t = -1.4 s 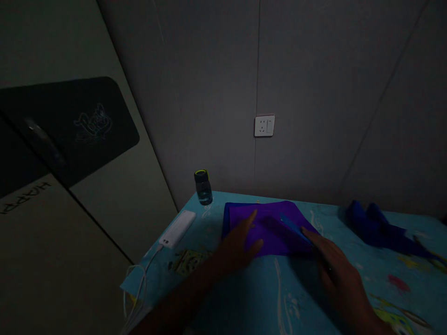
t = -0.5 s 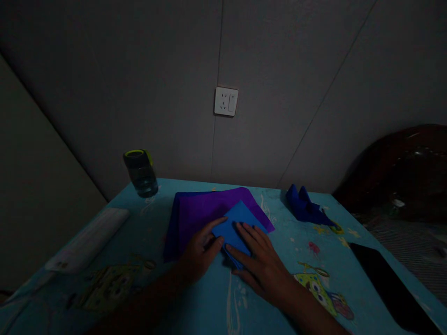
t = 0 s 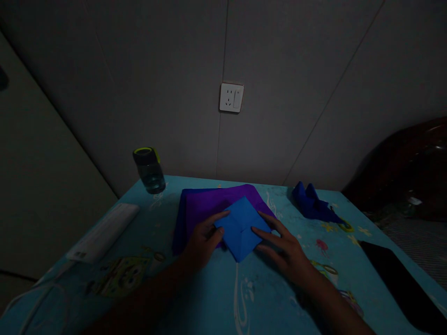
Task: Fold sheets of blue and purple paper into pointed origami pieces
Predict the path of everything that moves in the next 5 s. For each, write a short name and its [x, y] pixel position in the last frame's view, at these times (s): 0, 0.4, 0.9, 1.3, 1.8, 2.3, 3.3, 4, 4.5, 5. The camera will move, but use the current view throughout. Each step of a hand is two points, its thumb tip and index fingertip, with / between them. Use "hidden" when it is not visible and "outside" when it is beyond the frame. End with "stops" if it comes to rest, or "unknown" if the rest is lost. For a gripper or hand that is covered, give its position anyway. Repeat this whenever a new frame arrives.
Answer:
blue folded origami paper: [241, 229] [243, 229] [247, 234] [252, 245] [247, 236] [249, 238] [253, 238] [248, 243] [249, 247] [244, 237]
left hand: [225, 229]/[228, 214] [228, 236]/[234, 221] [233, 237]/[237, 233] [237, 245]/[246, 229] [231, 233]/[236, 215] [245, 254]/[242, 217] [245, 259]/[251, 235] [240, 244]/[237, 235] [243, 246]/[234, 247] [241, 238]/[234, 242]
right hand: [261, 246]/[252, 229] [263, 244]/[253, 229] [267, 232]/[267, 232] [267, 229]/[272, 228] [259, 240]/[251, 236] [259, 243]/[254, 242] [256, 241]/[258, 223] [249, 247]/[258, 256] [248, 247]/[246, 246] [262, 244]/[248, 228]

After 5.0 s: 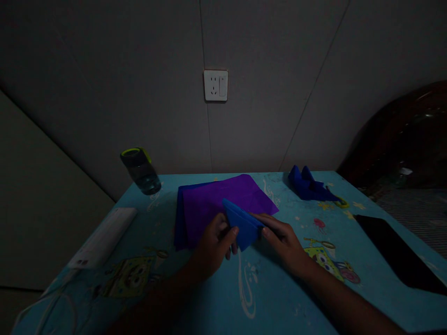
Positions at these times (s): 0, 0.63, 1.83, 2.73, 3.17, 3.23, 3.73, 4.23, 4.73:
blue folded origami paper: [242, 225] [244, 232] [247, 238] [251, 253] [249, 238] [248, 234] [258, 228] [258, 238] [253, 227]
left hand: [239, 227]/[233, 231] [241, 226]/[243, 222] [241, 234]/[242, 231] [249, 249]/[246, 241] [233, 227]/[229, 224] [230, 224]/[226, 222] [243, 247]/[249, 237] [256, 264]/[257, 239] [246, 240]/[245, 220]
right hand: [259, 229]/[245, 216] [253, 247]/[246, 210] [250, 231]/[252, 243] [250, 234]/[258, 250] [271, 213]/[272, 232] [275, 210]/[273, 229] [293, 203]/[279, 207] [278, 213]/[265, 213] [255, 225]/[252, 225]

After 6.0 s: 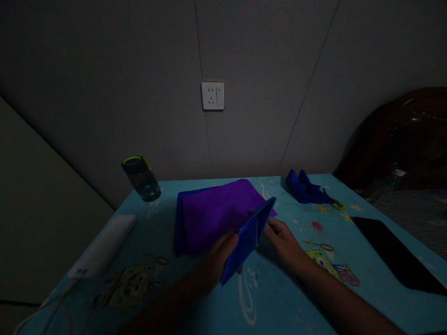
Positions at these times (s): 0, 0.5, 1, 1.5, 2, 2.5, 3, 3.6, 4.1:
blue folded origami paper: [248, 240] [242, 237] [244, 240] [246, 240] [249, 246] [251, 249] [243, 244] stops
left hand: [236, 232]/[247, 244] [247, 250]/[238, 239] [246, 241]/[252, 251] [249, 245]/[254, 256] [254, 253]/[258, 263] [255, 254]/[260, 265] [246, 240]/[255, 255] [241, 234]/[254, 256] [235, 231]/[239, 222]
right hand: [259, 221]/[248, 223] [252, 231]/[255, 242] [252, 231]/[252, 243] [250, 234]/[253, 243] [261, 219]/[260, 239] [271, 211]/[261, 230] [250, 238]/[254, 251] [249, 240]/[256, 253] [255, 229]/[260, 246]

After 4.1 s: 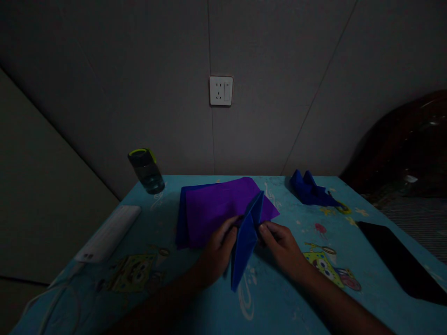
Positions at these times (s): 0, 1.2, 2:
blue folded origami paper: [247, 240] [225, 222] [287, 187]
left hand: [237, 228]/[241, 219] [224, 216]/[220, 206] [237, 227]/[242, 230]
right hand: [258, 226]/[262, 244] [235, 279]/[233, 250] [298, 202]/[296, 202]

